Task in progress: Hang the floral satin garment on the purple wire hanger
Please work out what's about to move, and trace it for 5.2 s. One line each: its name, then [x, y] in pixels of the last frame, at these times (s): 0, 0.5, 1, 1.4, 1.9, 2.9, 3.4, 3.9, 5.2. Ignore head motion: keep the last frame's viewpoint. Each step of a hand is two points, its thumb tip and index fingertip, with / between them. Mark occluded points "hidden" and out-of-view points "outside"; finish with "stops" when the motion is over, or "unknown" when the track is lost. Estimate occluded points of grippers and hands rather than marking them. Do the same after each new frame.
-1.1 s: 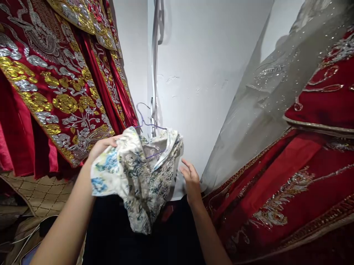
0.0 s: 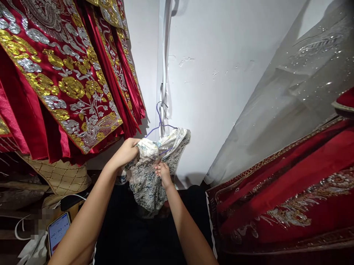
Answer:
floral satin garment: [155, 169] [157, 168] [159, 164] [157, 166] [156, 173] [167, 197] [157, 181] [152, 177] [163, 167]
purple wire hanger: [161, 135] [156, 133] [156, 133] [156, 133] [156, 133] [156, 133] [156, 133] [163, 137] [157, 127]
left hand: [139, 151]/[148, 151] [141, 168]/[141, 160] [162, 182]/[163, 183] [165, 183]/[166, 186] [158, 140]/[160, 141] [174, 178]/[178, 174] [142, 176]/[135, 180] [129, 150]/[131, 150] [140, 133]/[138, 131]
right hand: [158, 161]/[158, 165] [161, 178]/[162, 186] [160, 181]/[160, 188] [164, 137]/[164, 141] [161, 144]/[159, 151] [175, 168]/[165, 170] [178, 143]/[174, 137] [177, 156]/[176, 160] [222, 133]/[196, 133]

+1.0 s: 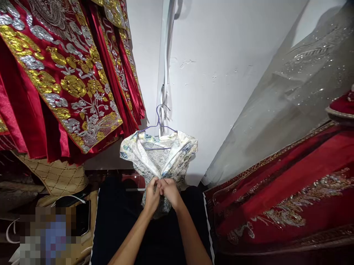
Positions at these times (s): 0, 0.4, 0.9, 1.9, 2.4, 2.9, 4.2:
floral satin garment: [159, 165] [156, 166] [156, 173] [168, 198] [157, 182] [152, 177] [163, 167]
purple wire hanger: [158, 134] [158, 134] [158, 134] [158, 134] [158, 134] [167, 138] [160, 128]
left hand: [162, 182]/[162, 183] [164, 184]/[165, 187] [159, 140]/[161, 141] [175, 179]/[179, 175] [141, 176]/[135, 180] [129, 150]/[131, 150] [141, 133]/[138, 132]
right hand: [160, 182]/[159, 188] [165, 138]/[164, 142] [161, 144]/[160, 151] [175, 168]/[165, 170] [178, 144]/[175, 138] [177, 157]/[176, 160] [222, 135]/[197, 134]

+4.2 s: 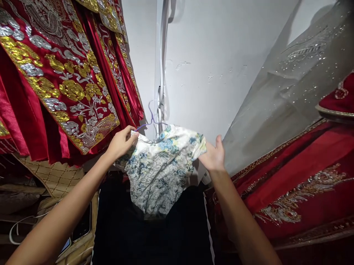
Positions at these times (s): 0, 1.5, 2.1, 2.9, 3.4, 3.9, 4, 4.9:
floral satin garment: [160, 168] [155, 167] [157, 167] [156, 174] [164, 175] [173, 193] [176, 190] [149, 177]
purple wire hanger: [155, 130] [157, 136] [157, 136] [157, 136] [157, 136] [157, 136] [157, 136] [164, 145]
right hand: [217, 135]/[193, 135] [164, 165]/[163, 170] [155, 181]/[155, 188] [160, 148]/[160, 153] [158, 178]/[158, 186] [169, 177]/[168, 175] [173, 171]/[171, 168] [176, 165]/[170, 165]

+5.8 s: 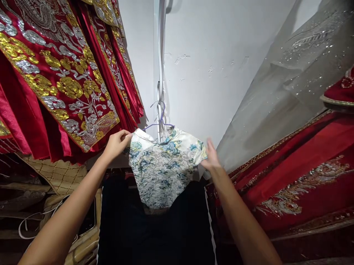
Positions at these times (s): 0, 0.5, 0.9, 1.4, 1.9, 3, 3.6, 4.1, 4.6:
floral satin garment: [163, 166] [161, 169] [125, 198] [158, 161] [163, 164] [160, 165] [159, 165] [159, 166] [175, 162]
purple wire hanger: [161, 130] [166, 122] [129, 150] [154, 116] hidden [157, 129] stops
left hand: [133, 135]/[134, 136] [162, 140]/[165, 135] [115, 180]/[123, 178] [133, 143]/[135, 138] [162, 180]/[159, 184] [161, 149]/[155, 142] [158, 135]/[154, 126] [161, 150]/[154, 138] [153, 147]/[149, 150]

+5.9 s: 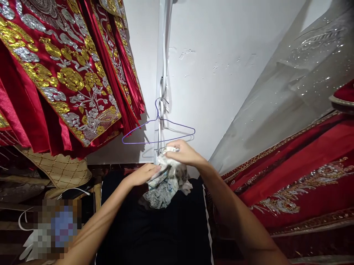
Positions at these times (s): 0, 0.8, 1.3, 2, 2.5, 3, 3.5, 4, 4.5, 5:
floral satin garment: [166, 180] [153, 170] [153, 167] [154, 168] [142, 170] [153, 170] [162, 163] [162, 163] [153, 194] [157, 161]
purple wire hanger: [159, 131] [159, 131] [159, 131] [165, 132] [161, 133] [162, 132] [161, 127] [160, 127] [132, 144] [176, 128]
left hand: [161, 166]/[157, 173] [129, 146]/[131, 144] [128, 148]/[122, 151] [134, 135]/[142, 131] [135, 135]/[141, 134] [130, 132]/[136, 132] [127, 130]/[133, 125] [134, 131]/[137, 127] [140, 128]/[143, 131] unknown
right hand: [167, 155]/[173, 158] [171, 146]/[173, 146] [171, 145]/[175, 149] [190, 151]/[187, 144] [159, 164]/[160, 154] [186, 163]/[186, 158] [195, 142]/[192, 144] [208, 133]/[191, 133] [167, 163]/[166, 142] [185, 150]/[193, 134]

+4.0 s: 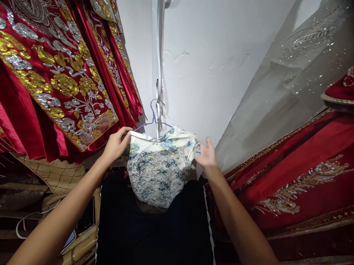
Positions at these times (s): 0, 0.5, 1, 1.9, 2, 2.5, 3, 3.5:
floral satin garment: [160, 166] [151, 197] [155, 164] [152, 163] [152, 162] [154, 163] [154, 160] [153, 166]
purple wire hanger: [156, 129] [128, 148] [173, 130] [154, 129] stops
right hand: [205, 134]/[189, 134] [164, 166]/[163, 144] [183, 151]/[190, 135] [162, 170]/[160, 175] [163, 171]/[162, 175] [161, 176]/[163, 184] [161, 141]/[160, 144] [158, 140]/[157, 146]

